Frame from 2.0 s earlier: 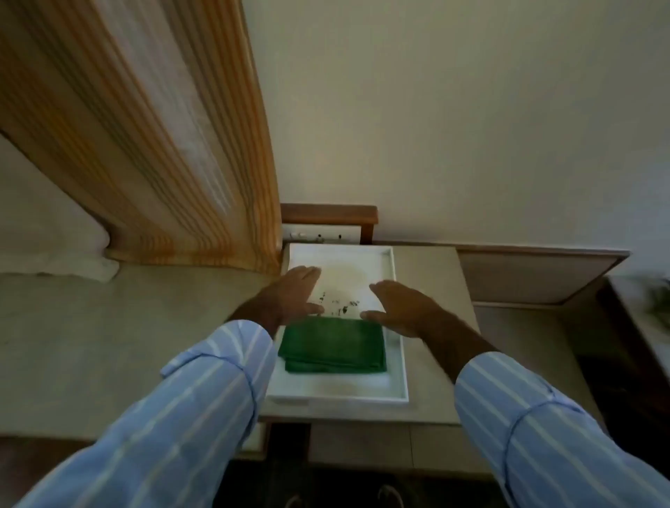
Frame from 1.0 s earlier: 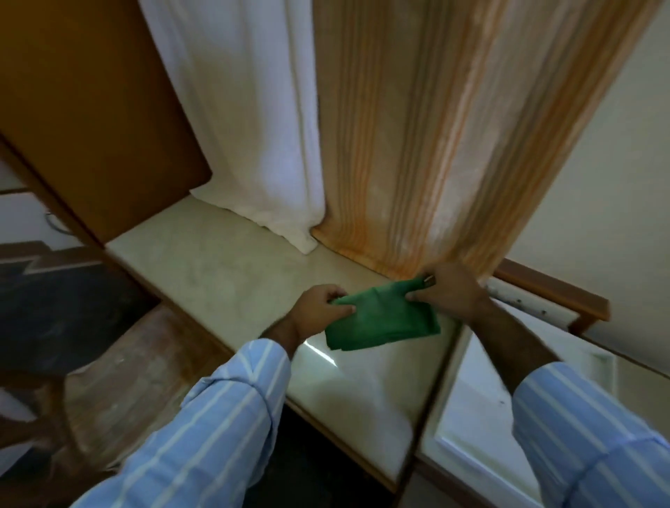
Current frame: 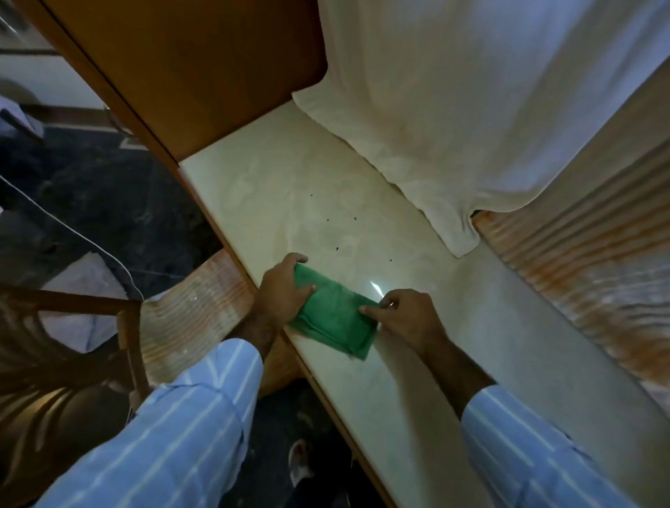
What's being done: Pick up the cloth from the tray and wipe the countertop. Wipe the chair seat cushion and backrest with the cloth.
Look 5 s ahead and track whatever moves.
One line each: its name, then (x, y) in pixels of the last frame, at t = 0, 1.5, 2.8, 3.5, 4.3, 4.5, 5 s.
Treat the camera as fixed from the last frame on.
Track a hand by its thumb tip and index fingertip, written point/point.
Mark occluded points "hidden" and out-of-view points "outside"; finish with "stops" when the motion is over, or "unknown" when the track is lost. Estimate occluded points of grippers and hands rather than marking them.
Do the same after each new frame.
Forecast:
green folded cloth: (334, 312) (384, 290) (339, 236) (246, 293) (182, 312) (186, 289) (196, 291)
left hand: (314, 290)/(306, 264) (381, 280)/(389, 261) (332, 219)/(303, 190) (232, 293)/(225, 285) (170, 333)/(167, 316) (168, 308)/(165, 286) (194, 302)/(197, 285)
right hand: (362, 308)/(380, 318) (430, 283)/(442, 257) (395, 289)/(401, 258) (265, 284)/(272, 274) (185, 299)/(184, 292) (190, 280)/(193, 279) (218, 271)/(218, 266)

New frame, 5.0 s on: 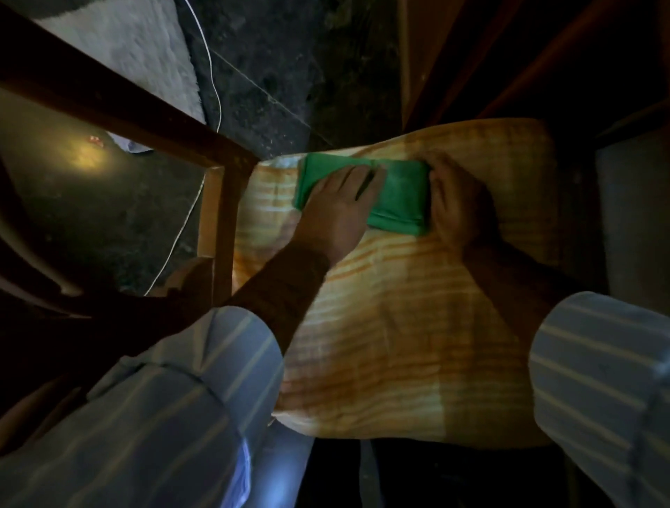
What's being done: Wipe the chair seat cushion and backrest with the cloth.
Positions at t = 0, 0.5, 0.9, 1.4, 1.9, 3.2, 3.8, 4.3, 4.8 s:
green folded cloth: (368, 193) (363, 360) (319, 276) (320, 326) (298, 207) (378, 376) outside hidden hidden
left hand: (358, 217)/(372, 179) (352, 375)/(370, 350) (277, 320)/(276, 266) (328, 353)/(323, 314) (286, 257)/(285, 237) (342, 369)/(335, 356) unknown
right hand: (434, 178)/(425, 160) (411, 189)/(412, 158) (408, 196)/(411, 159) (408, 199)/(412, 158) (409, 201)/(414, 158) (407, 381)/(392, 331) (118, 135)/(163, 79) unknown

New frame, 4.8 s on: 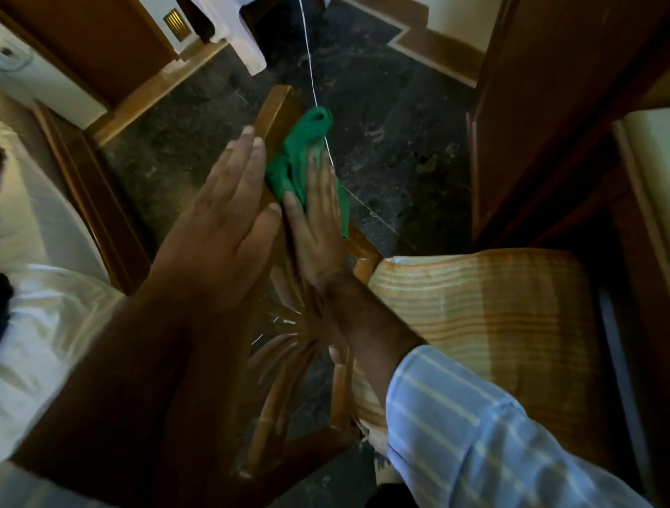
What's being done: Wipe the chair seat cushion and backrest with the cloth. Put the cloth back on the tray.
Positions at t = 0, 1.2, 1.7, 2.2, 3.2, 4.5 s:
green folded cloth: (306, 166) (344, 199) (285, 186) (278, 215) outside hidden
left hand: (274, 203)/(257, 136) (273, 207)/(256, 134) (298, 192)/(256, 144) (255, 205)/(240, 172) outside unknown
right hand: (288, 188)/(317, 146) (332, 217)/(339, 209) (273, 230)/(267, 211) (303, 233)/(318, 189) outside unknown

